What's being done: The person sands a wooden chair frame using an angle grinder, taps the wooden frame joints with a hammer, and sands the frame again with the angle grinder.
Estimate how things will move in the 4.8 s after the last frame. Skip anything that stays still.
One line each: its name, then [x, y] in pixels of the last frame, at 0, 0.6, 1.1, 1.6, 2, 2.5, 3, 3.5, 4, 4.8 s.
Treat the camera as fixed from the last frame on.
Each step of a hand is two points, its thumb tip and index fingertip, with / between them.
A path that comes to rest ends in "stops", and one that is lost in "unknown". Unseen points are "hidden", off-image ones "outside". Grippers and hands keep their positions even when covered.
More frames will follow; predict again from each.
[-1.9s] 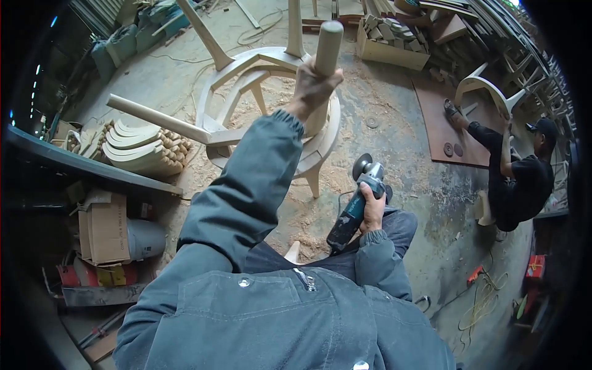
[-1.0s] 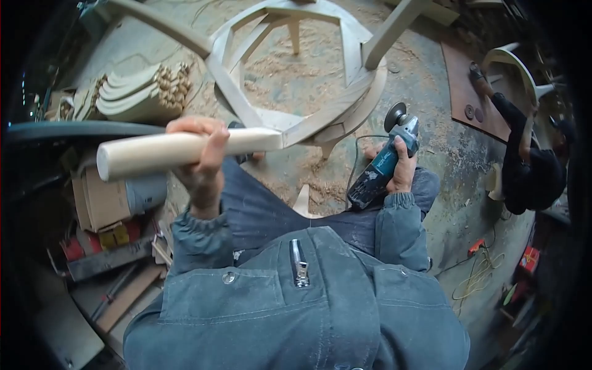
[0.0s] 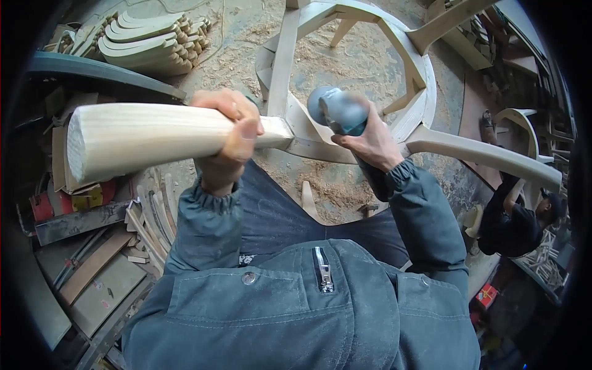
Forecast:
light wooden chair frame: [356, 83] [324, 66] [339, 68] [347, 80] [346, 99] [357, 115] [380, 82] [424, 86] [431, 103] [392, 72]
teal angle grinder: [350, 120] [321, 118] [310, 100] [312, 114] [345, 154] [351, 166] [408, 197] [437, 207] [442, 207] [370, 139]
left hand: [253, 123]/[232, 111] [256, 128]/[229, 111] [251, 125]/[230, 111] [250, 123]/[226, 107] [242, 120]/[228, 108] [246, 116]/[233, 113] [239, 17]/[226, 15] [481, 145]/[484, 73] [399, 152]/[394, 139] [367, 161]/[351, 138]
right hand: [337, 138]/[357, 99] [316, 137]/[328, 99] [307, 120]/[321, 85] [309, 134]/[322, 97] [334, 175]/[353, 138] [342, 189]/[364, 152] [393, 213]/[423, 184] [424, 211]/[448, 193] [447, 197]/[457, 182] [364, 160]/[382, 124]

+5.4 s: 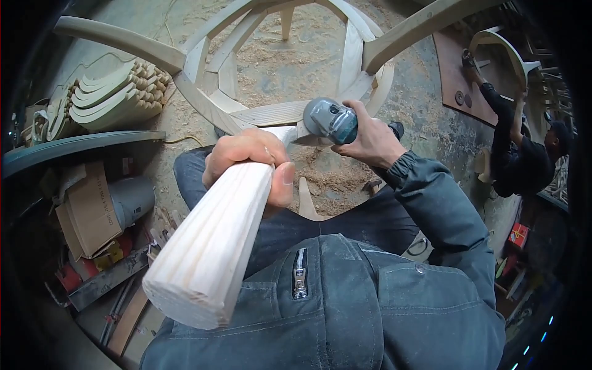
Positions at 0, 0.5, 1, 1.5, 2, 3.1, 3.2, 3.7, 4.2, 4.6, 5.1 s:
light wooden chair frame: [276, 67] [276, 78] [272, 70] [287, 58] [295, 50] [277, 31] [279, 34] [291, 37] [273, 34] [292, 39] [305, 42]
teal angle grinder: [338, 125] [360, 122] [353, 126] [382, 113] [321, 111] [277, 103] [290, 103] [306, 100] [312, 105] [313, 107] [378, 106]
right hand: [336, 147]/[346, 105] [352, 143]/[372, 103] [346, 148]/[365, 109] [370, 126]/[395, 100] [328, 133]/[327, 95] [291, 122]/[280, 86] [304, 123]/[294, 85] [318, 117]/[316, 80] [327, 126]/[320, 88] [320, 130]/[325, 91] [372, 131]/[388, 97]

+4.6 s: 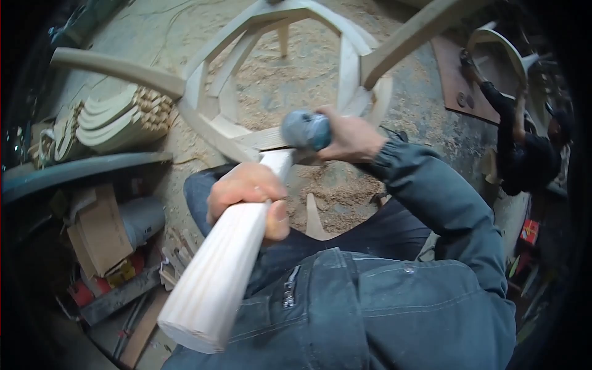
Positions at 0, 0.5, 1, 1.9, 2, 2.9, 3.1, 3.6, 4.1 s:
light wooden chair frame: [276, 81] [289, 84] [291, 101] [276, 123] [277, 128] [318, 176] [318, 176] [318, 176] [258, 119]
teal angle grinder: [312, 131] [377, 124] [352, 135] [334, 165] [341, 165] [395, 208] [409, 190] [393, 206] [401, 207]
left hand: [284, 203]/[255, 194] [285, 199]/[257, 193] [282, 198]/[255, 193] [281, 191]/[251, 182] [282, 191]/[252, 182] [284, 289]/[254, 275] outside outside [288, 164]/[273, 158]
right hand: [320, 154]/[323, 113] [372, 150]/[387, 114] [355, 157]/[366, 119] [341, 189]/[349, 146] [346, 190]/[357, 149] [426, 190]/[403, 182] [421, 187]/[401, 182] [422, 187]/[405, 178] [436, 193]/[412, 184]

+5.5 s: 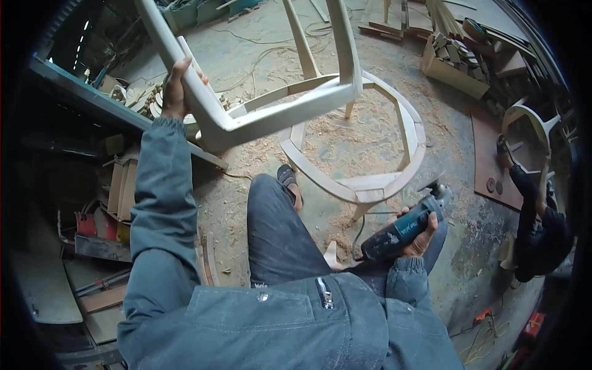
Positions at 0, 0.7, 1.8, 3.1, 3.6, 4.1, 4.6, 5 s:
light wooden chair frame: [268, 97] [307, 85] [331, 87] [320, 76] [298, 75] [304, 71] [291, 34] [276, 46]
light wooden chair frame: [353, 137] [353, 137] [353, 137] [353, 137] [353, 137] [347, 124] stops
teal angle grinder: [407, 228] [403, 210] [415, 215] [401, 245] [396, 243] stops
left hand: [187, 58]/[195, 65] [272, 55]/[273, 61] [349, 123]/[352, 112] [403, 163]/[402, 157] [312, 82]/[304, 69] [308, 73]/[310, 69] [277, 10]/[282, 18] [251, 21]/[246, 23]
right hand: [434, 213]/[414, 207] [403, 133]/[391, 143] [451, 157]/[434, 156] [409, 217]/[415, 217] [346, 109]/[351, 119] [329, 94]/[330, 108] stops

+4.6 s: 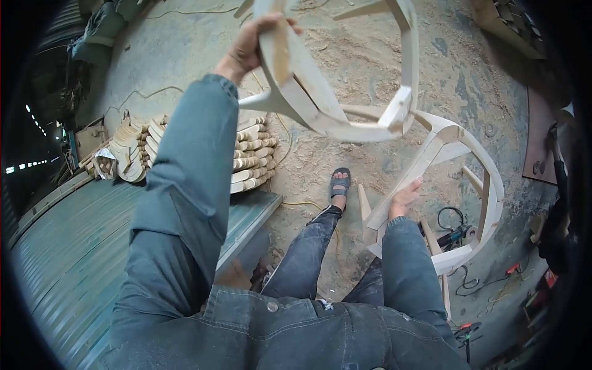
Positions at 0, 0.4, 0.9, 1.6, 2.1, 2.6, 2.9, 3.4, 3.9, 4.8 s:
light wooden chair frame: [338, 65] [283, 49] [254, 63] [246, 75] [235, 82] stops
light wooden chair frame: [437, 192] [435, 196] [433, 198] [443, 202] [444, 209] [441, 213] [444, 207] [437, 192] [436, 200] [431, 198]
wooden stool with reddish-brown seat: [438, 268] [438, 268] [438, 268] [438, 268] [438, 268] [438, 268] [438, 268] [438, 268] [447, 329] [416, 293]
left hand: [280, 16]/[295, 22] [212, 34]/[202, 37] [215, 60]/[192, 55] [282, 100]/[263, 86] [385, 193]/[374, 181] [396, 201]/[388, 192] [394, 207]/[388, 202] [395, 207]/[385, 201] [386, 235]/[380, 228] [381, 244]/[372, 234]
right hand: [419, 179]/[412, 180] [421, 180]/[412, 179] [421, 182]/[415, 182] [419, 177]/[411, 178] [422, 184]/[426, 181] [470, 256]/[466, 253] [479, 232]/[488, 231] [437, 289]/[444, 286] [428, 301]/[434, 297] [459, 234]/[460, 232]

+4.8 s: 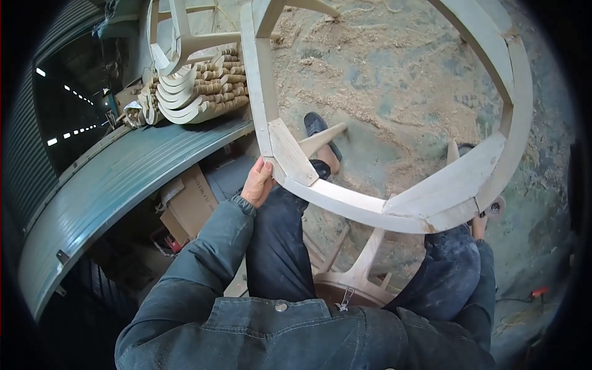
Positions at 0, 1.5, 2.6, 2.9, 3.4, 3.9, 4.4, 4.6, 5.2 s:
light wooden chair frame: [384, 106] [383, 102] [349, 126] [326, 127] [335, 123] [330, 148] [316, 146] stops
wooden-handled claw hammer: hidden hidden outside [288, 290] [307, 306] [294, 285] [252, 220] stops
left hand: [267, 162]/[276, 151] [267, 155]/[262, 148] [272, 146]/[284, 144] [267, 149]/[277, 145] [279, 155]/[281, 157] [271, 170]/[280, 169] [266, 174]/[276, 171] stops
right hand: [475, 206]/[480, 205] [480, 231]/[479, 223] [364, 336]/[380, 320] [341, 254]/[348, 240] [350, 256]/[361, 242] [331, 248]/[343, 235] [302, 179]/[313, 175] [304, 184]/[313, 176] [297, 192]/[307, 185]

